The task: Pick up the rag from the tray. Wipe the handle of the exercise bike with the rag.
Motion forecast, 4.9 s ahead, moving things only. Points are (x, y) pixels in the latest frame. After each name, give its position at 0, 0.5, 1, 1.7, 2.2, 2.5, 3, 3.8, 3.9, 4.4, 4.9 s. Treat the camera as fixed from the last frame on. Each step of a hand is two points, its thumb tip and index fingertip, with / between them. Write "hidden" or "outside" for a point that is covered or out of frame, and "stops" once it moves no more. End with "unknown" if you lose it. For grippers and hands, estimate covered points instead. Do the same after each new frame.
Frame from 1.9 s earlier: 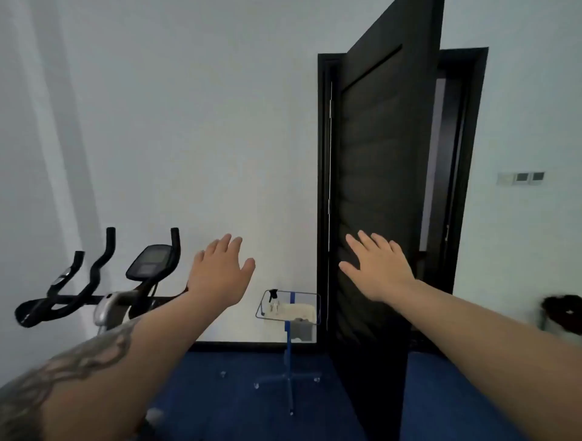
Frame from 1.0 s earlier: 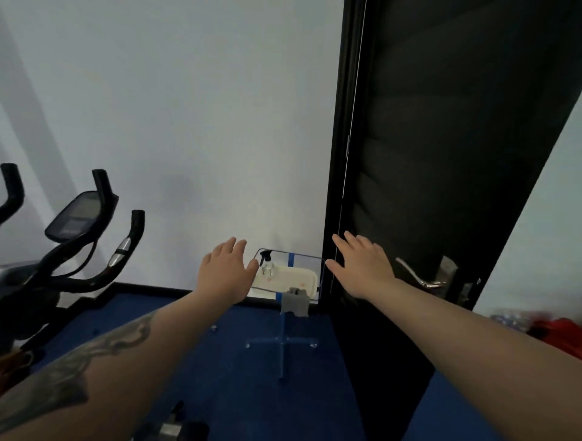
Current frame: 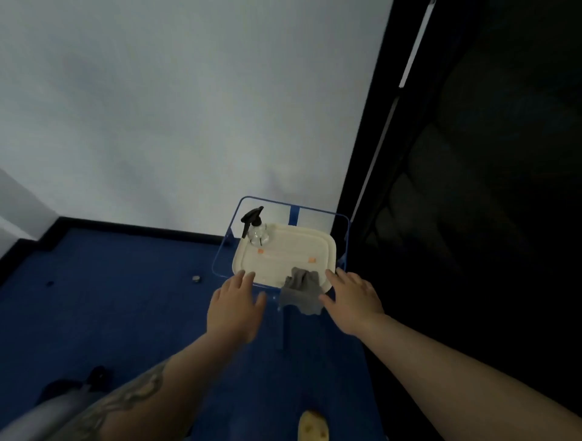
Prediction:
gray rag: (301, 291) (301, 291) (304, 291) (306, 151) outside outside hidden hidden hidden outside outside
left hand: (263, 289)/(251, 267) (268, 291)/(262, 272) (266, 291)/(261, 273) (222, 126)/(216, 99) outside unknown
right hand: (321, 290)/(327, 265) (302, 298)/(302, 288) (316, 287)/(314, 294) (322, 110)/(321, 124) outside unknown

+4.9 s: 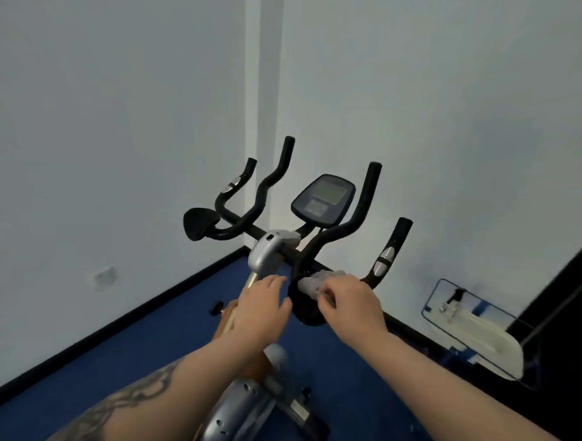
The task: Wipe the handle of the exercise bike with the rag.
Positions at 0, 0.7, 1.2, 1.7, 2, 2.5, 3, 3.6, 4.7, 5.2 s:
gray rag: (318, 283) (317, 288) (316, 285) (320, 291) (331, 296) (336, 292) (308, 281) (358, 248) (333, 276) (329, 271)
left hand: (288, 292)/(285, 270) (286, 296)/(293, 276) (283, 294)/(293, 279) (282, 295)/(293, 280) (286, 290)/(297, 278) (289, 288)/(299, 278) (283, 286)/(297, 283) (322, 277)/(314, 257) (312, 270)/(313, 271) (314, 268)/(314, 270)
right hand: (323, 295)/(325, 298) (316, 311)/(315, 308) (294, 317)/(295, 312) (319, 299)/(321, 291) (333, 301)/(330, 297) (332, 291)/(329, 282) (305, 288)/(301, 282) (352, 250)/(349, 241) (331, 275)/(324, 267) (332, 282)/(323, 268)

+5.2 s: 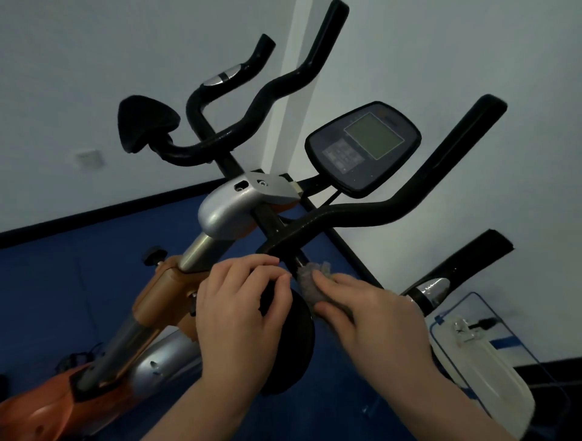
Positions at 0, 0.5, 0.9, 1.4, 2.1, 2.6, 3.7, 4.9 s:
gray rag: (315, 284) (305, 269) (307, 277) (355, 305) (401, 299) (428, 280) (459, 232) (452, 292)
left hand: (286, 275)/(287, 276) (285, 276)/(287, 276) (284, 276)/(286, 278) (344, 268)/(348, 275) (376, 263)/(381, 270) (375, 260)/(376, 271) (375, 258)/(372, 274) (376, 264)/(367, 275)
right hand: (312, 305)/(306, 273) (291, 263)/(301, 261) (293, 251)/(305, 273) (354, 321)/(350, 298) (387, 320)/(386, 296) (411, 276)/(400, 276) (489, 214)/(465, 221) (447, 289)/(467, 278)

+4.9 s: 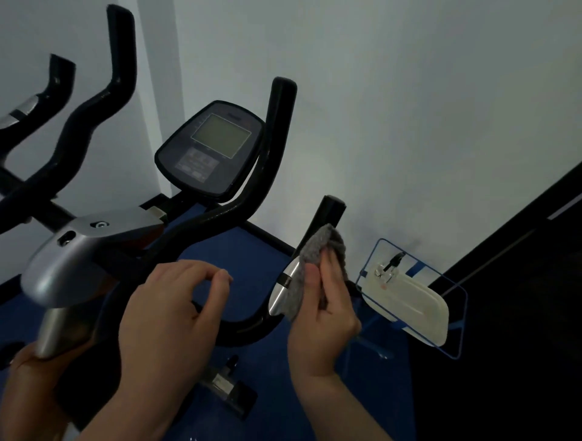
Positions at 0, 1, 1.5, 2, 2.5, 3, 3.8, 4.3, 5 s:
gray rag: (314, 264) (270, 289) (249, 306) (182, 315) (177, 306) (170, 215) (129, 249) (125, 242) (118, 297)
left hand: (223, 271)/(229, 282) (179, 297)/(179, 308) (130, 319)/(141, 324) (125, 319)/(138, 322) (111, 320)/(124, 320) (104, 309)/(102, 301) (103, 312)/(106, 310) (98, 313)/(104, 313) (112, 343)/(86, 344)
right hand: (306, 263)/(324, 245) (238, 320)/(243, 302) (220, 345)/(226, 304) (164, 303)/(184, 297) (158, 292)/(168, 295) (140, 207)/(147, 182) (107, 272)/(102, 262) (110, 251)/(105, 245) (120, 301)/(104, 298)

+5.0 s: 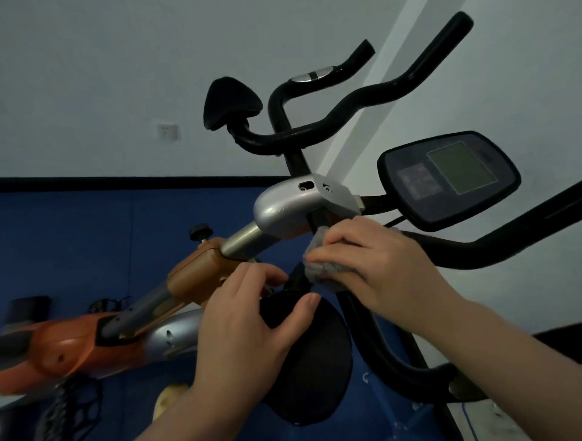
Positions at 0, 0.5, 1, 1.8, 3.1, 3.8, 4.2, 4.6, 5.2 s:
gray rag: (325, 258) (339, 254) (360, 241) (415, 249) (550, 224) (491, 237) (457, 250) (415, 241) (375, 233)
left hand: (318, 299)/(294, 282) (319, 305)/(282, 304) (320, 301)/(292, 298) (352, 279)/(345, 258) (371, 268)/(375, 243) (362, 270)/(366, 248) (360, 264)/(360, 244) (356, 254)/(360, 241) (310, 238)/(328, 247)
right hand: (326, 264)/(313, 251) (347, 250)/(335, 244) (361, 234)/(355, 222) (419, 246)/(414, 231) (560, 198)/(580, 174) (470, 233)/(493, 214) (444, 245)/(456, 228) (395, 250)/(408, 228) (369, 243)/(365, 218)

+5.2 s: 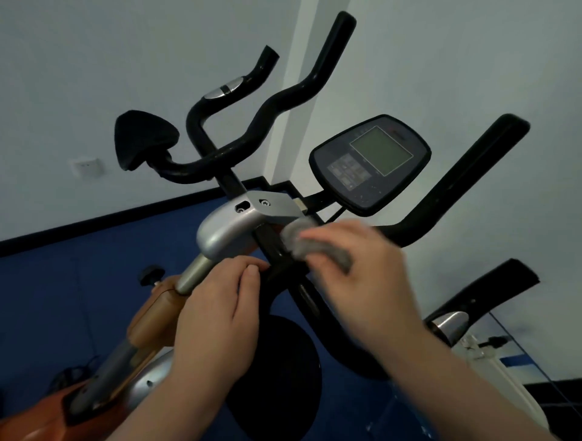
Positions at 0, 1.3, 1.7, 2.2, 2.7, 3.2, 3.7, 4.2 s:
gray rag: (314, 243) (466, 238) (482, 186) (510, 169) (463, 222) (477, 102) (432, 190) (404, 223)
left hand: (254, 266)/(275, 267) (405, 235)/(417, 222) (390, 240)/(408, 230) (390, 237)/(405, 228) (387, 232)/(398, 224) (370, 236)/(381, 222) (350, 240)/(361, 216) (335, 250)/(346, 226)
right hand: (311, 253)/(301, 231) (471, 211)/(479, 191) (498, 165)/(494, 159) (522, 146)/(525, 124) (470, 205)/(463, 195) (489, 131)/(477, 99) (432, 186)/(415, 192) (392, 214)/(382, 220)

